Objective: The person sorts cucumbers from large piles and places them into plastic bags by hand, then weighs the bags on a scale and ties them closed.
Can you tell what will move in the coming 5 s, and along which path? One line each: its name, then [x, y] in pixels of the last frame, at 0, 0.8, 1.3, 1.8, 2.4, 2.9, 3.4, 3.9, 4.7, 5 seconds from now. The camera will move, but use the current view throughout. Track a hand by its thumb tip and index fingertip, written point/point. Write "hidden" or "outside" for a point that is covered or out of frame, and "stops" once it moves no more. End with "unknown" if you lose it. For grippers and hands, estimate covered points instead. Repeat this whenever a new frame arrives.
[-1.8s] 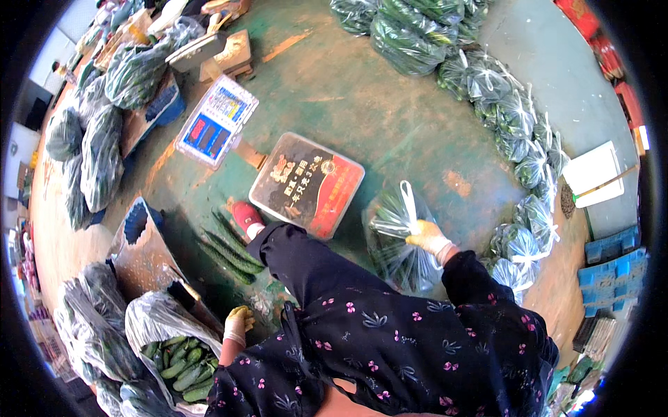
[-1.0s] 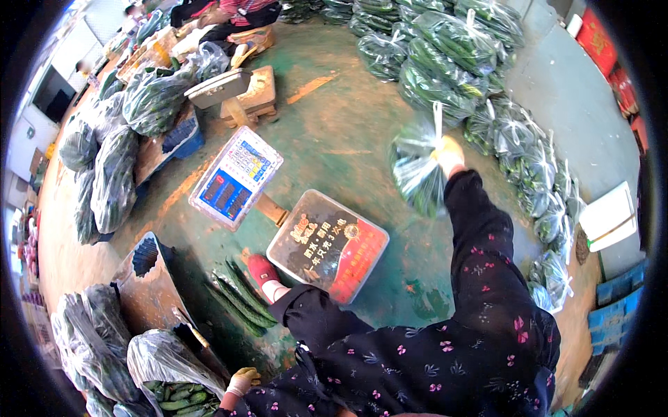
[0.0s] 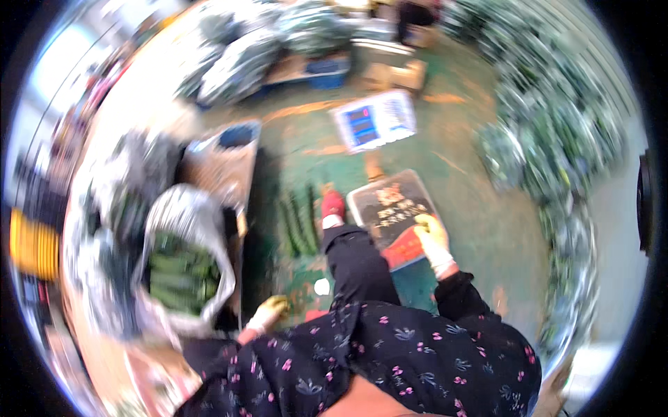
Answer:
clear plastic bag: hidden [232, 405] [234, 399] [169, 410] [169, 403] [208, 338] [232, 368] [215, 356] [207, 398] [206, 397]
left hand: [284, 304]/[287, 300] [223, 414]/[224, 412] [225, 396]/[227, 398] [214, 412]/[210, 413] [226, 410]/[216, 409] [200, 363]/[217, 355] [222, 358]/[227, 355] [193, 365]/[196, 358] [192, 355]/[214, 366] [203, 367]/[208, 363]
right hand: [417, 229]/[418, 219] [260, 320]/[253, 315] [230, 357]/[223, 355] [199, 411]/[197, 397] [182, 383]/[192, 389] [253, 285]/[244, 283] [277, 324]/[287, 323] [278, 287]/[290, 284] [245, 346]/[219, 323] [248, 340]/[225, 317]

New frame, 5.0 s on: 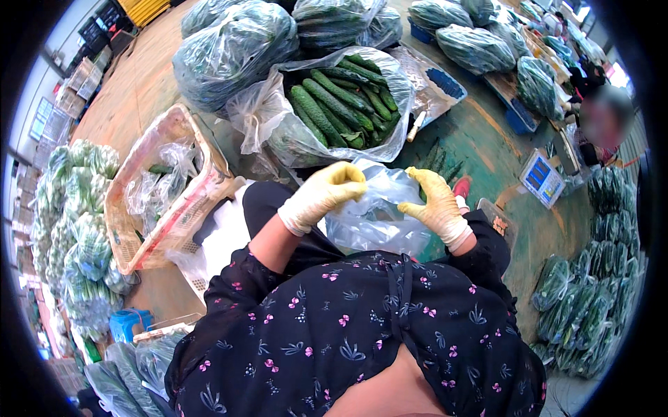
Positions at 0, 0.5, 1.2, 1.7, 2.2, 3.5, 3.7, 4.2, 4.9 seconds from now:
clear plastic bag: [376, 211] [239, 132] [232, 205] [177, 261] [226, 235] [189, 239] stops
clear plastic bag: hidden hidden hidden hidden hidden [248, 250] [228, 242] [328, 144] [399, 218]
left hand: [363, 184]/[364, 185] [156, 178]/[157, 170] [275, 258]/[266, 246] [195, 282]/[192, 285] [258, 270]/[248, 265] [268, 211]/[266, 222] [261, 199]/[257, 206] [376, 203]/[367, 198] [399, 215]/[382, 216]
right hand: [403, 205]/[411, 171] [415, 196]/[417, 170] [389, 210]/[386, 188] [399, 205]/[397, 185] [400, 213]/[399, 197] [397, 203]/[396, 187] [396, 199]/[394, 184] [433, 170]/[412, 165] [419, 200]/[414, 207]

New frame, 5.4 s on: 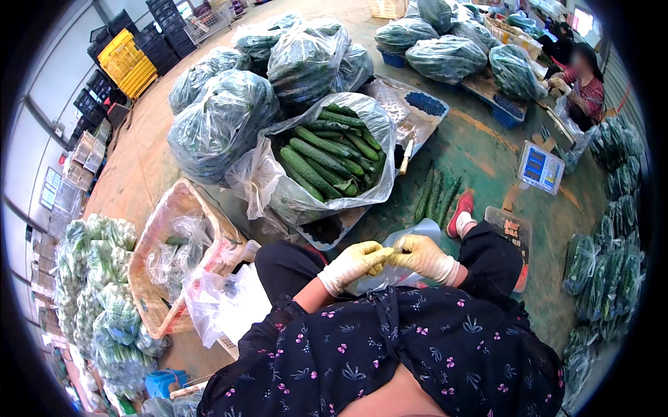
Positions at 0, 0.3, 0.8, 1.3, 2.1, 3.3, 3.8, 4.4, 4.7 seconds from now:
clear plastic bag: [402, 255] [400, 249] [404, 213] [416, 249] [434, 209] [380, 248] [360, 235] [377, 236] [385, 244]
pair of green cucumbers: hidden hidden hidden hidden hidden [306, 157] [307, 153] [368, 124] [417, 154]
left hand: [390, 250]/[388, 260] [386, 252]/[392, 253] [300, 209]/[297, 215] [406, 236]/[421, 212] [413, 268]/[419, 268] [381, 206]/[389, 226] [376, 208]/[386, 221] [364, 194]/[379, 198] [356, 206]/[376, 203]
right hand: [388, 261]/[394, 259] [380, 269]/[388, 265] [492, 195]/[501, 201] [417, 223]/[404, 199] [462, 211]/[465, 163] [330, 195]/[315, 159] [328, 168]/[322, 157] [407, 150]/[378, 139] [426, 177]/[401, 165]

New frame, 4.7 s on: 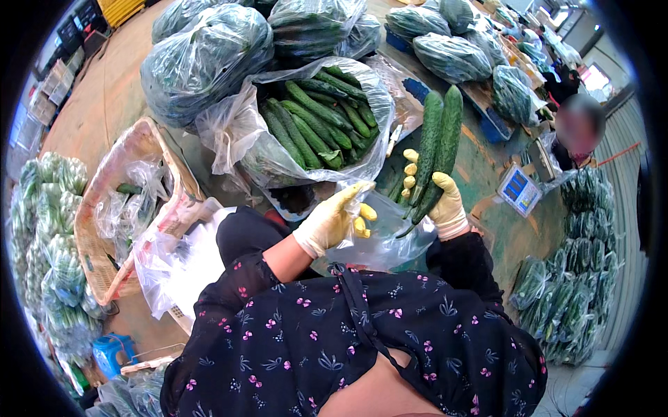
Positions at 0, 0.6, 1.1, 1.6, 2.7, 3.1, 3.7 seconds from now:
clear plastic bag: [381, 235] [367, 240] [369, 234] [381, 231] [378, 223] [348, 234] [382, 253]
pair of green cucumbers: [438, 151] [376, 198] [362, 237] hidden hidden hidden hidden
pair of green cucumbers: hidden hidden [336, 109] [336, 109] [363, 113] [361, 164] [371, 187]
left hand: [353, 186]/[372, 186] [302, 178]/[341, 162] [344, 189]/[354, 194] [369, 184]/[376, 189] [354, 168]/[360, 169] [342, 150]/[361, 156] [387, 209]/[381, 177]
right hand: [440, 176]/[409, 153] [361, 245]/[366, 202] [404, 261]/[405, 238] [352, 135]/[351, 125] [385, 128]/[379, 124] [404, 205]/[381, 191] [355, 211]/[379, 159]

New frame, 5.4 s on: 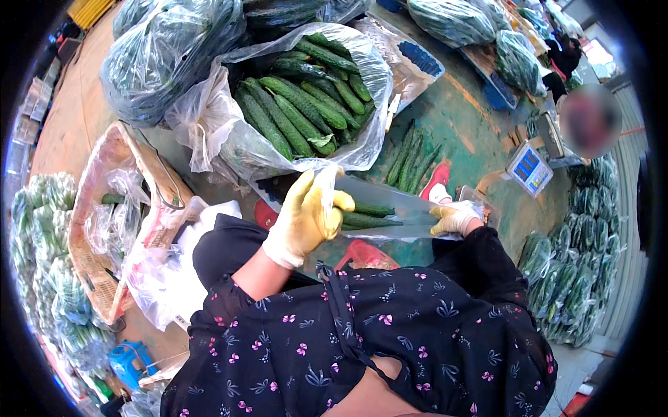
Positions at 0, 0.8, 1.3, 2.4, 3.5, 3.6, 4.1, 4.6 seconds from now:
clear plastic bag: [381, 212] [378, 195] [387, 204] [364, 204] [375, 218] [372, 213] [377, 205] [367, 196]
green cucumber: [322, 106] [313, 98] [384, 108] hidden hidden hidden hidden hidden
green cucumber: [297, 101] [297, 101] [297, 101] [297, 101] [381, 204] [374, 205] hidden hidden
left hand: [310, 169]/[346, 173] [348, 166]/[361, 175] [338, 165]/[358, 176] [346, 166]/[363, 176] [332, 165]/[348, 176] [328, 163]/[346, 175] [343, 166]/[362, 177] [336, 161]/[352, 171]
right hand: [435, 236]/[435, 215] [337, 122]/[336, 113] [388, 179]/[362, 153] [307, 122]/[312, 96] [397, 209]/[392, 190] [383, 219]/[381, 203] [329, 93]/[335, 82] [343, 93]/[322, 102]

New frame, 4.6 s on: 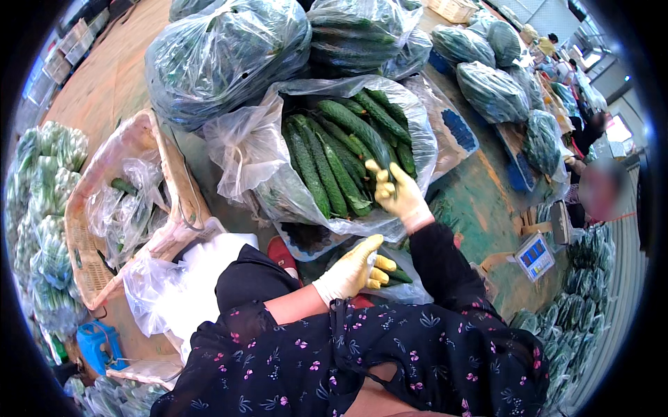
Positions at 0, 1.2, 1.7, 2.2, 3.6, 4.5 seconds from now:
clear plastic bag: [397, 273] [398, 302] [403, 288] [402, 274] [394, 297] [417, 275]
green cucumber: [357, 129] [448, 258] hidden hidden hidden hidden
green cucumber: [383, 117] [383, 117] [383, 117] [383, 117] [453, 256] hidden
right hand: [394, 163]/[370, 165] [418, 278]/[418, 256] [420, 272]/[416, 261] [387, 136]/[389, 116] [401, 273]/[398, 256] [433, 244]/[434, 241]

